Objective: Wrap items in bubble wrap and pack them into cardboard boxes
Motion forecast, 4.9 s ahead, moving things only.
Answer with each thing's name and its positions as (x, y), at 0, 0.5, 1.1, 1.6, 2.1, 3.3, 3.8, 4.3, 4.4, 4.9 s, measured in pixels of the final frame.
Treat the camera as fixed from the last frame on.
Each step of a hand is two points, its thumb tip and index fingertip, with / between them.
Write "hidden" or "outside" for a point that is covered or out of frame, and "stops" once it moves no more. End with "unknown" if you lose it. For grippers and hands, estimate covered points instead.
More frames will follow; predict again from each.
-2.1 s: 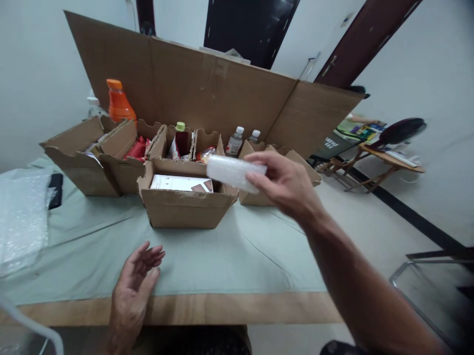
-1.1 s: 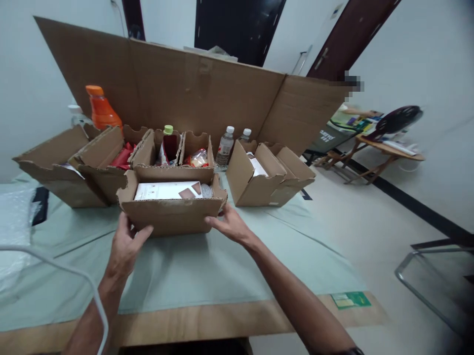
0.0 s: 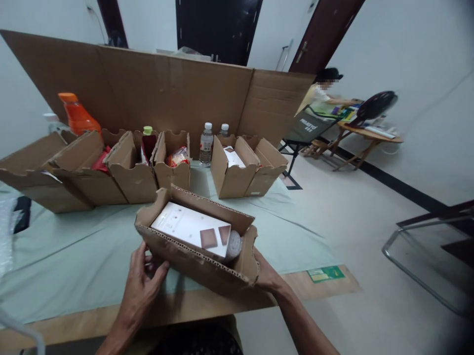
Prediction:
cardboard box with white carton: (196, 242) (223, 205) (213, 149) stops
cardboard box with rice crackers: (173, 160) (173, 160) (173, 160) (173, 160) (170, 161) (179, 206) (179, 194) stops
bubble wrap roll: (234, 246) (234, 224) hidden hidden hidden hidden hidden hidden hidden hidden
left hand: (165, 253)/(150, 235) (215, 256)/(201, 221) (193, 210)/(184, 198) (202, 215)/(194, 196) (154, 261)/(159, 251) (152, 234)/(148, 225) (138, 235)/(129, 220) (90, 267)/(95, 253) (95, 267)/(100, 253) (69, 269)/(78, 253)
right hand: (233, 272)/(231, 232) (233, 235)/(236, 227) (226, 216)/(226, 213) (209, 217)/(205, 204) (178, 169)/(176, 161) (212, 226)/(215, 222) (210, 231)/(211, 223) (126, 251)/(123, 251) (23, 266)/(12, 278) outside

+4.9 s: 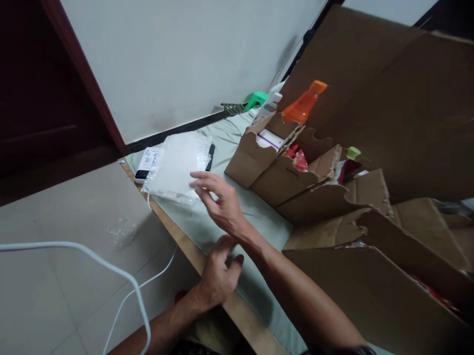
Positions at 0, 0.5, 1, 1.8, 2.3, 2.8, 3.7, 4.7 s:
bubble wrap strip: hidden (276, 323) (324, 337) (324, 337) outside (300, 328) (265, 261) (261, 273)
right hand: (196, 190)/(186, 192) outside outside outside outside outside/(278, 349) (268, 308)/(256, 292) (268, 302)/(263, 282)

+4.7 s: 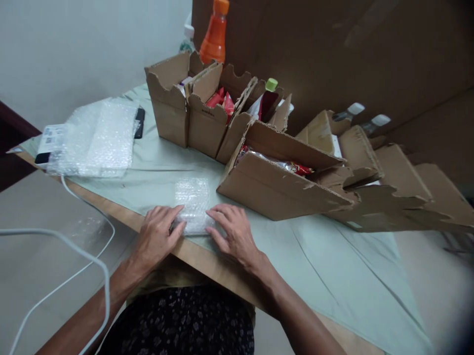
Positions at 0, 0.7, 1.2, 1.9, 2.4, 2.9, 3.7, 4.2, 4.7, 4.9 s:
cardboard box with rice crackers: (278, 177) (278, 177) (278, 177) (288, 178) (299, 167) (272, 190) (264, 219) (320, 230) (320, 211) (315, 186)
bubble wrap strip: (193, 207) (190, 209) (229, 254) (352, 187) (325, 191) (302, 211) (271, 251) (286, 253) (273, 229) (271, 197)
left hand: (182, 220)/(185, 208) (178, 221)/(170, 202) (221, 249)/(206, 213) (263, 199)/(283, 200) (254, 192)/(280, 166) (234, 204)/(220, 184) (208, 223)/(192, 194) (267, 273)/(260, 228) (257, 245)/(259, 220) (257, 219)/(256, 203)
right hand: (205, 227)/(201, 215) (199, 225)/(194, 214) (244, 258)/(235, 243) (365, 190)/(368, 194) (357, 197)/(346, 187) (294, 236)/(297, 217) (304, 275)/(305, 249) (306, 272)/(299, 258) (297, 251)/(296, 248) (290, 231)/(289, 226)

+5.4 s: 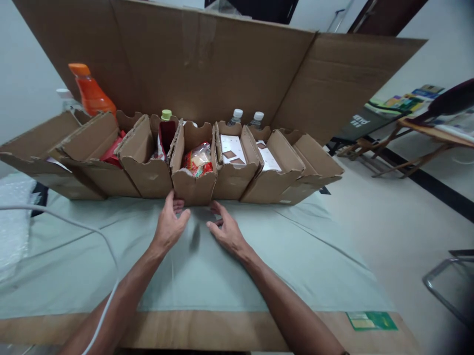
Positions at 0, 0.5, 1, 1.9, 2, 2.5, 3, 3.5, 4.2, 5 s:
cardboard box with red-white pouch: (150, 159) (150, 157) (142, 217) (188, 251) (188, 250) (186, 258) (182, 238) (207, 201) (198, 205) (198, 205)
left hand: (189, 208)/(177, 189) (159, 259)/(160, 245) (111, 262)/(101, 243) unknown
right hand: (209, 224)/(210, 202) (160, 185)/(156, 157) (178, 259)/(173, 265) (242, 240)/(237, 230) (238, 228)/(235, 219) (235, 217)/(232, 211) (239, 286)/(232, 245) (256, 227)/(240, 218) (167, 283)/(158, 282) outside

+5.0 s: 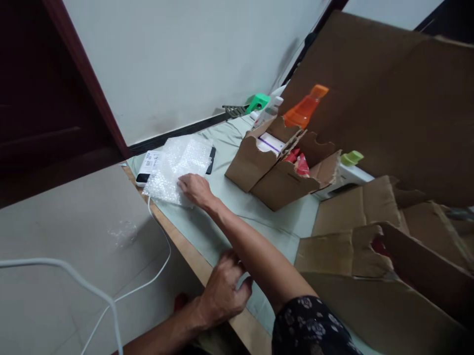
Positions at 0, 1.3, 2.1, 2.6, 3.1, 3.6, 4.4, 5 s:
bubble wrap strip: (181, 170) hidden (299, 336) (261, 295) (294, 328) (285, 305) (282, 307) (279, 317)
right hand: (177, 184)/(178, 188) (287, 341)/(296, 343) outside unknown

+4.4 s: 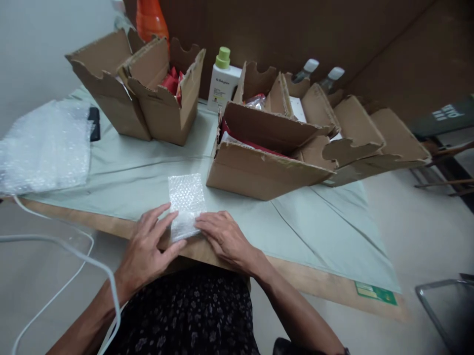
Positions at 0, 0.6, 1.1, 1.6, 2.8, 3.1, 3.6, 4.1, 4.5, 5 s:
cardboard box with red-white pouch: (267, 156) (267, 156) (267, 156) (267, 156) (263, 159) (190, 183) (199, 188) (181, 159) (187, 148) (208, 117)
bubble wrap strip: (187, 206) (188, 213) (185, 213) (217, 237) (261, 147) (200, 171) (200, 173) (177, 149) (180, 145) (202, 110)
left hand: (181, 235)/(180, 214) (178, 231)/(182, 216) (167, 221)/(156, 203) (202, 234)/(192, 200) (234, 179)/(221, 157) (167, 202)/(155, 186) (170, 227)/(155, 204) (189, 230)/(166, 201) (198, 227)/(181, 198) (222, 181)/(213, 152)
right hand: (202, 230)/(191, 227) (197, 227)/(189, 222) (194, 219)/(188, 212) (233, 242)/(227, 238) (281, 195)/(282, 183) (240, 221)/(243, 195) (245, 214)/(241, 198) (225, 151)/(227, 130) (223, 150)/(223, 131) (224, 161)/(221, 154)

